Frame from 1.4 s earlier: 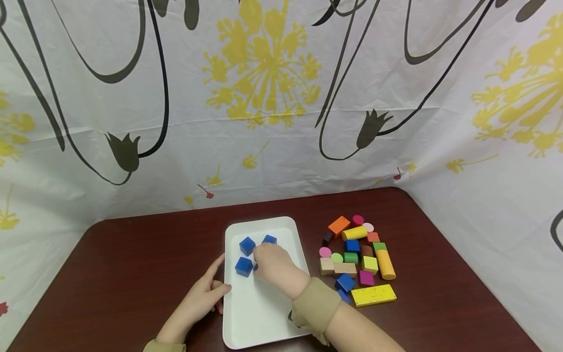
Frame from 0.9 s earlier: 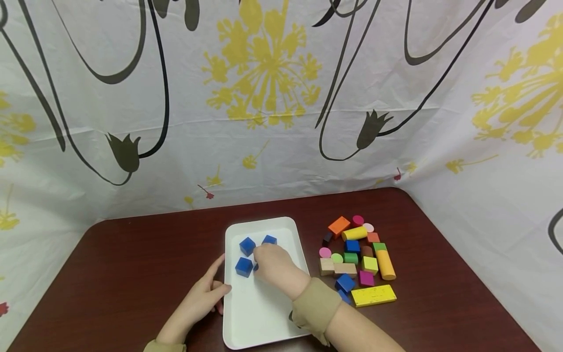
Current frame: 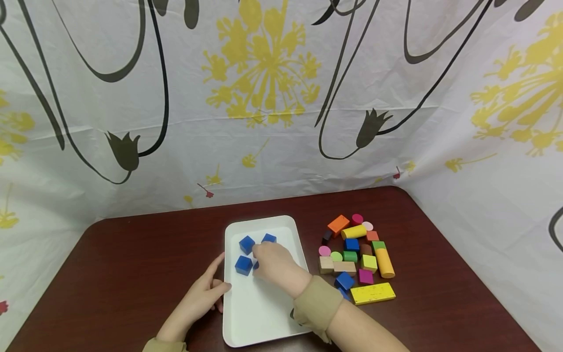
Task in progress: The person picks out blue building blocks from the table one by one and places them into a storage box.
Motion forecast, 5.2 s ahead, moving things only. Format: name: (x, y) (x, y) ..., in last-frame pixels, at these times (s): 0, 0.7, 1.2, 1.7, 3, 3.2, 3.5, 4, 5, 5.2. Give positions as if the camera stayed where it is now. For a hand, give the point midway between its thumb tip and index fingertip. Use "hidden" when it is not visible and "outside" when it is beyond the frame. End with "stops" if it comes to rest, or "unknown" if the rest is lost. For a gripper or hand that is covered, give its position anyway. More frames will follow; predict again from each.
right hand: (260, 264) (265, 259) (285, 246) (313, 232) (350, 234) (351, 236) (351, 239) stops

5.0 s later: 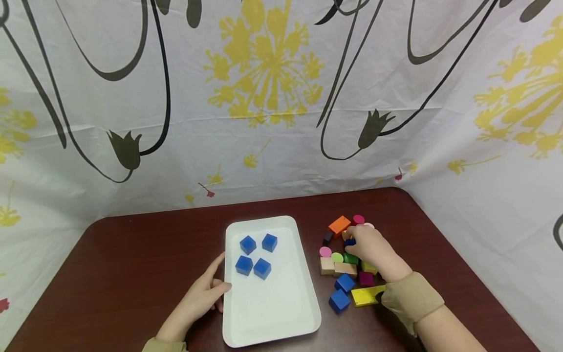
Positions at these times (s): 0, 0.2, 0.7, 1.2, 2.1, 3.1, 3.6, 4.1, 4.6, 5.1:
blue wooden cube: (351, 242) (351, 242) (349, 239) (343, 237) (306, 235) (274, 241) (271, 246) (273, 254) (274, 258) (274, 259)
right hand: (350, 244) (350, 243) (349, 241) (341, 239) (304, 238) (271, 247) (271, 249) (273, 254) (275, 259) (276, 259)

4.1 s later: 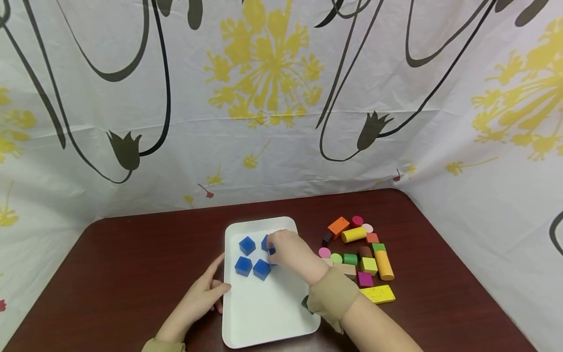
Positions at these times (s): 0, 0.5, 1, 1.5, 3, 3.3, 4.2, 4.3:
right hand: (273, 254) (275, 260) (275, 260) (275, 259) (303, 247) (317, 252) (341, 273) (343, 278)

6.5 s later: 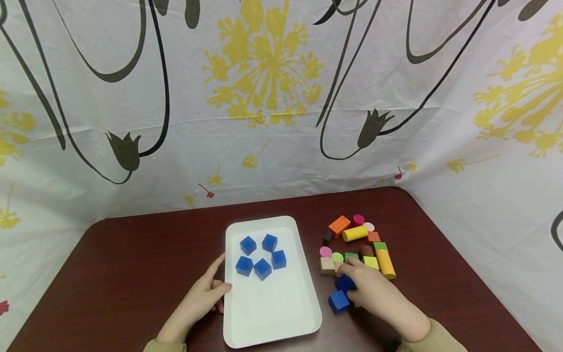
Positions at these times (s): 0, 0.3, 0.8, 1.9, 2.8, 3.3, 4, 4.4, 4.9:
blue wooden cube: (345, 284) (346, 281) (342, 276) (300, 271) (273, 270) (270, 274) (271, 278) stops
right hand: (347, 286) (347, 283) (342, 277) (299, 274) (272, 273) (272, 278) stops

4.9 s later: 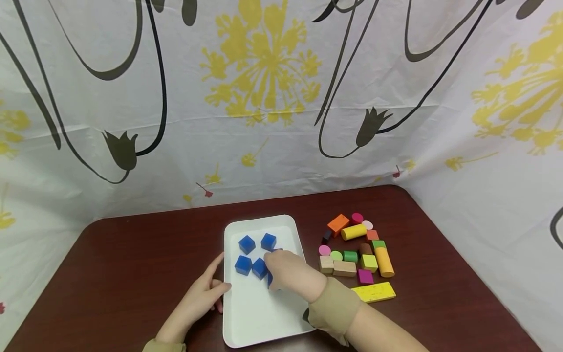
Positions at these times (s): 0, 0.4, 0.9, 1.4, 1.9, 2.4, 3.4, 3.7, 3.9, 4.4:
right hand: (273, 278) (272, 278) (270, 276) (274, 269) (292, 263) (312, 267) (332, 295) (332, 302) (332, 306) (335, 308)

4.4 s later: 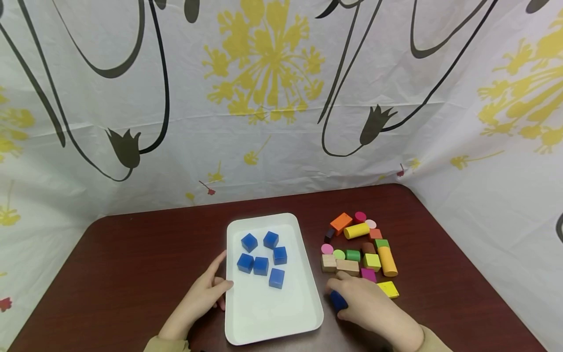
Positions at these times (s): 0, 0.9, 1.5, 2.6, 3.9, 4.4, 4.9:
blue wooden cube: (339, 300) (340, 296) (333, 285) (280, 275) (246, 287) stops
right hand: (337, 307) (339, 302) (330, 288) (276, 280) (248, 289) stops

